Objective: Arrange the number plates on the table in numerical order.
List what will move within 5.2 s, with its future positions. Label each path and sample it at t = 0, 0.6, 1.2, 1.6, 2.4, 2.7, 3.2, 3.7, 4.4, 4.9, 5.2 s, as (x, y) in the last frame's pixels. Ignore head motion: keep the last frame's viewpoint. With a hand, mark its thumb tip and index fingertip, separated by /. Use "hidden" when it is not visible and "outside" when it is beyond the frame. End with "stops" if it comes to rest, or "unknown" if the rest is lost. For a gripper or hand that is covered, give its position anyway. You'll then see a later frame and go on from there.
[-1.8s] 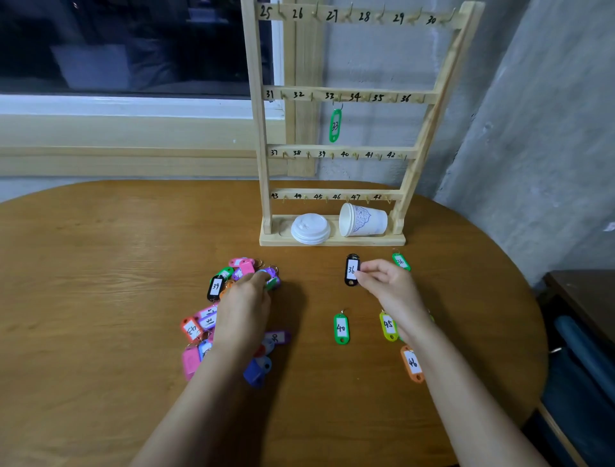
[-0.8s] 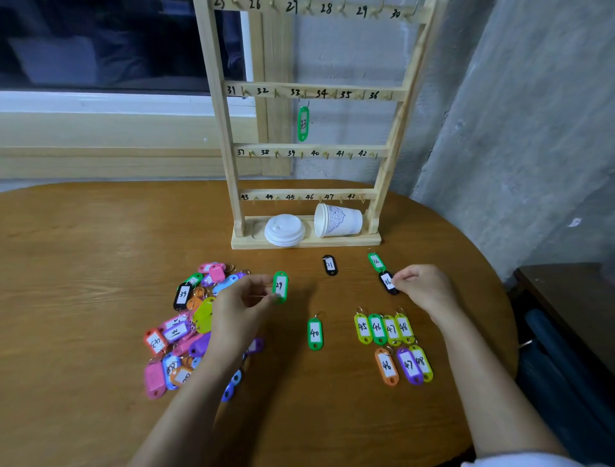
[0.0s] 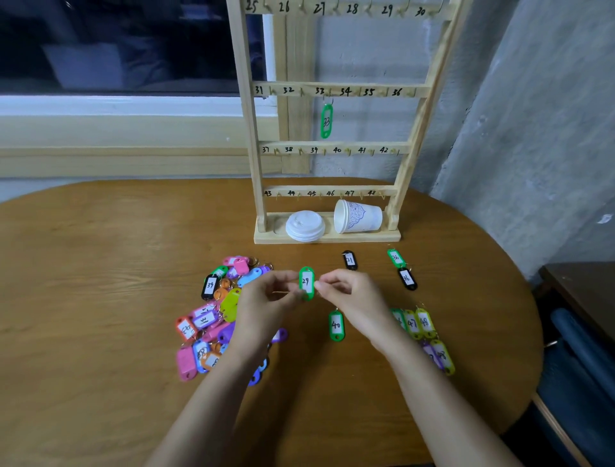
green number tag 29: (307, 282) (331, 276) (333, 267) (317, 260) stops
yellow number tag 41: (231, 303) (232, 293) (223, 287) (240, 289) (276, 292) (312, 289) (342, 300) (396, 313) (356, 323) (348, 327) (348, 327)
yellow number tag 41: hidden (242, 311) (242, 311) (242, 311) (242, 311) (242, 311) (252, 310) (294, 316) (303, 327) (299, 325) (316, 332)
left hand: (300, 295)/(301, 277) (239, 292)/(233, 281) (239, 287)/(238, 280) (247, 275)/(246, 268) (271, 287)/(272, 280) (248, 295)/(247, 289) (255, 304)/(259, 290) (294, 300)/(294, 301) (296, 325)/(298, 308) (293, 323)/(294, 309) (309, 332)/(311, 317)
right hand: (315, 284)/(314, 283) (332, 277)/(332, 276) (333, 266)/(335, 266) (319, 257)/(321, 251) (284, 301)/(280, 294) (315, 295)/(316, 286) (346, 308)/(346, 300) (405, 316)/(401, 302) (357, 321)/(361, 308) (351, 319)/(355, 304) (324, 337)/(319, 328)

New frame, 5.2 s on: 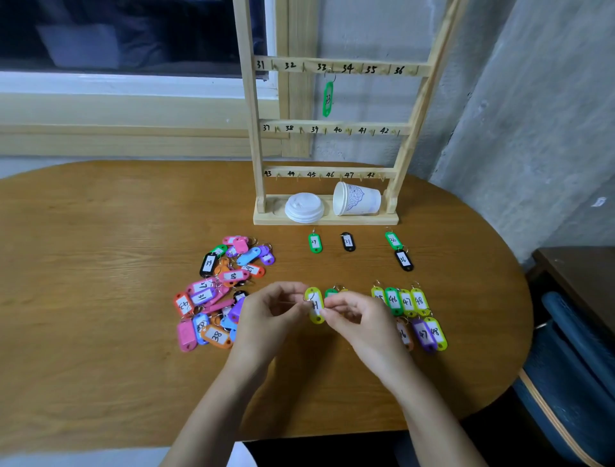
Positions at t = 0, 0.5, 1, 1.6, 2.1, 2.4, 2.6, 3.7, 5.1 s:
yellow number tag 41: (314, 304) (354, 299) (351, 333) stops
purple number tag 30: (272, 311) (272, 311) (274, 309) (273, 287) (295, 275) (305, 280) (312, 269) (327, 242) (327, 242)
light blue number tag 34: (248, 256) (248, 256) (248, 256) (248, 256) (248, 256) (248, 256) (248, 256) (263, 249) (295, 274)
left hand: (307, 306)/(309, 291) (251, 298)/(256, 287) (277, 310)/(283, 289) (271, 288)/(283, 273) (281, 286)/(282, 283) (296, 297)/(298, 295) (283, 287)/(285, 283) (253, 252)/(258, 241) (287, 283)/(290, 273)
right hand: (321, 311)/(317, 303) (357, 308)/(358, 304) (353, 335)/(357, 324) (355, 320)/(357, 307) (321, 299)/(317, 297) (310, 283)/(309, 279) (317, 270)/(316, 267) (329, 234)/(333, 231) (300, 275)/(297, 271)

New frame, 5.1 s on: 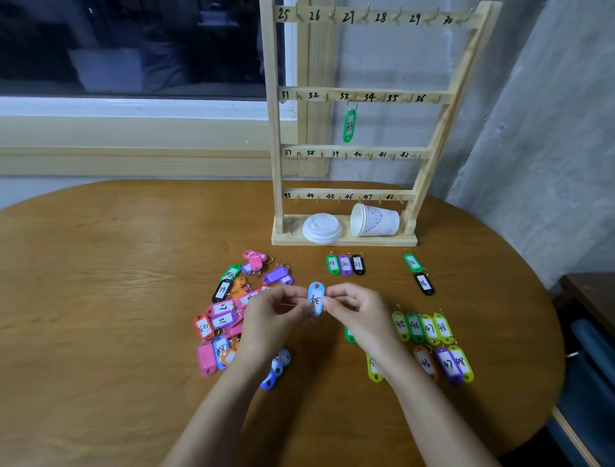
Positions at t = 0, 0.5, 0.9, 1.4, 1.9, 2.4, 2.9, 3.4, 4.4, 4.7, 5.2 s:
light blue number tag 34: (316, 299) (339, 294) (350, 295) (359, 290) (398, 293) (394, 257) (386, 262) stops
purple number tag 28: (276, 274) (278, 272) (278, 273) (278, 272) (313, 287) (320, 289) (320, 287) (317, 288) (353, 269) (371, 273) (377, 273)
left hand: (308, 307)/(311, 298) (275, 271)/(277, 260) (272, 279)/(277, 262) (270, 279)/(280, 265) (311, 289)/(315, 282) (316, 288)/(322, 279) (316, 287)/(321, 277) (313, 287)/(318, 277) (271, 280)/(290, 267) (283, 280)/(293, 268) (284, 279)/(289, 268)
right hand: (322, 300)/(318, 296) (342, 294)/(338, 274) (350, 296)/(344, 286) (360, 296)/(356, 287) (400, 298)/(397, 296) (397, 257)/(397, 253) (391, 258)/(390, 253) (385, 251)/(387, 246) (359, 281)/(356, 281) (378, 278)/(380, 280) (383, 270)/(386, 274)

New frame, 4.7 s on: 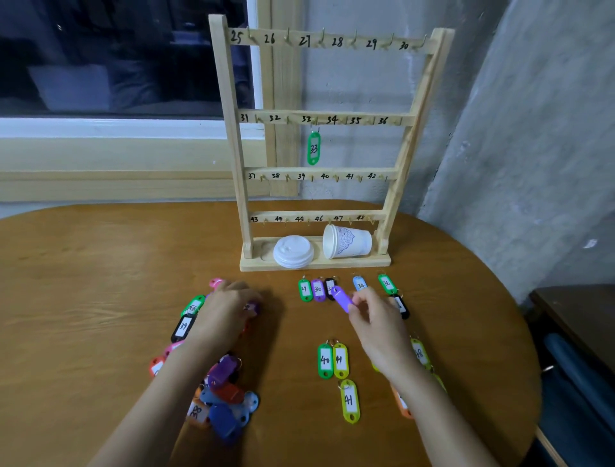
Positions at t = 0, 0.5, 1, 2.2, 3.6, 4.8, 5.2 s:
purple number tag 28: (343, 299) (350, 299) (341, 290) (324, 326) (290, 293) stops
purple number tag 26: (251, 307) (252, 304) (273, 295) hidden (242, 319) (304, 327) (322, 327)
red number tag: (243, 324) (243, 324) (243, 324) (243, 324) (243, 324) (243, 324) (241, 305)
left hand: (252, 310)/(263, 296) (253, 310)/(258, 297) (275, 291)/(275, 292) (322, 341)/(322, 343) (241, 323)/(243, 312) (238, 321)/(244, 311) (243, 310)/(245, 304)
right hand: (350, 305)/(353, 307) (356, 296)/(359, 299) (351, 297)/(349, 294) (329, 327)/(330, 311) (287, 308)/(282, 297) (307, 339)/(312, 332) (321, 326)/(318, 323)

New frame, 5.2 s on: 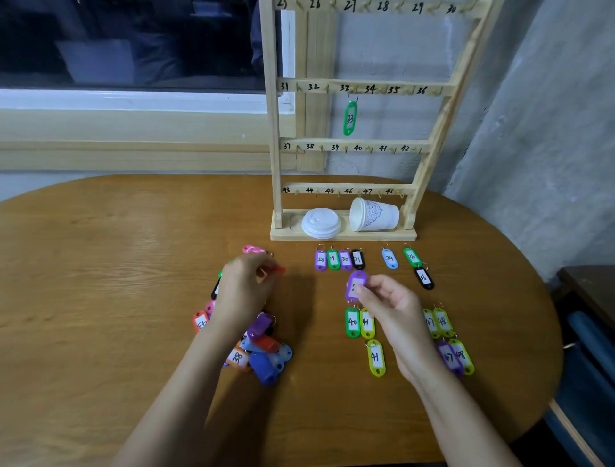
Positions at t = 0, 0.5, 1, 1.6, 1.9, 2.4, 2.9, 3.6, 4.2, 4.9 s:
purple number tag 26: (357, 286) (375, 281) (347, 277) (341, 284) (337, 282) stops
red number tag: (274, 270) (283, 286) (282, 292) (281, 295) (284, 298) (292, 298) (325, 296) (335, 303) (363, 275) (353, 280)
purple number tag 44: (259, 325) (259, 325) (259, 325) (259, 325) (259, 325) (259, 325) (259, 325) (262, 323) (268, 295) (283, 298)
left hand: (278, 272)/(280, 267) (283, 285)/(284, 282) (281, 292)/(283, 289) (280, 293)/(283, 288) (283, 296)/(287, 290) (286, 296)/(290, 290) (246, 295)/(248, 285) (272, 327)/(276, 308) (271, 295)/(274, 287) (277, 304)/(284, 287)
right hand: (354, 287)/(350, 285) (371, 285)/(363, 266) (346, 271)/(346, 264) (337, 274)/(341, 271) (339, 270)/(342, 271) (306, 304)/(305, 301) (328, 299)/(330, 297) (337, 303)/(334, 282) (361, 278)/(362, 265) (354, 274)/(357, 271)

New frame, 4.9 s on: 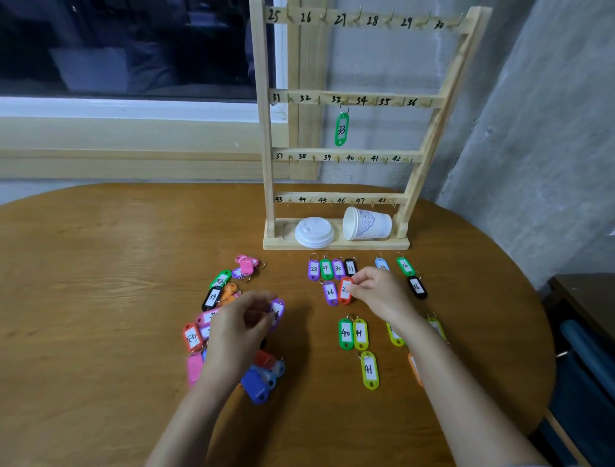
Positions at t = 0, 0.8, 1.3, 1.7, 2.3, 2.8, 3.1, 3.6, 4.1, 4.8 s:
purple number tag 26: (331, 293) (331, 293) (311, 296) (281, 280) (286, 266) stops
red number tag: (346, 291) (334, 293) (332, 293) stops
purple number tag 44: (275, 310) (279, 309) (269, 308) (250, 307) (251, 313) (261, 314) (268, 319) (328, 306) (340, 318) (383, 332)
pink number tag: hidden hidden hidden hidden hidden hidden hidden (243, 310) (249, 307) (302, 323)
left hand: (269, 316)/(276, 299) (273, 310)/(280, 294) (262, 308)/(269, 294) (243, 306)/(249, 290) (247, 312)/(254, 296) (257, 322)/(260, 305) (257, 319)/(258, 306) (235, 312)/(243, 294) (241, 308)/(254, 300) (303, 328)/(310, 321)
right hand: (347, 284)/(350, 280) (331, 285)/(336, 281) (308, 303)/(309, 294) (277, 309)/(278, 285) (321, 301)/(323, 283) (304, 307)/(297, 302) (271, 323)/(271, 322) (329, 309)/(328, 309) (342, 320)/(340, 323) (386, 330)/(387, 321)

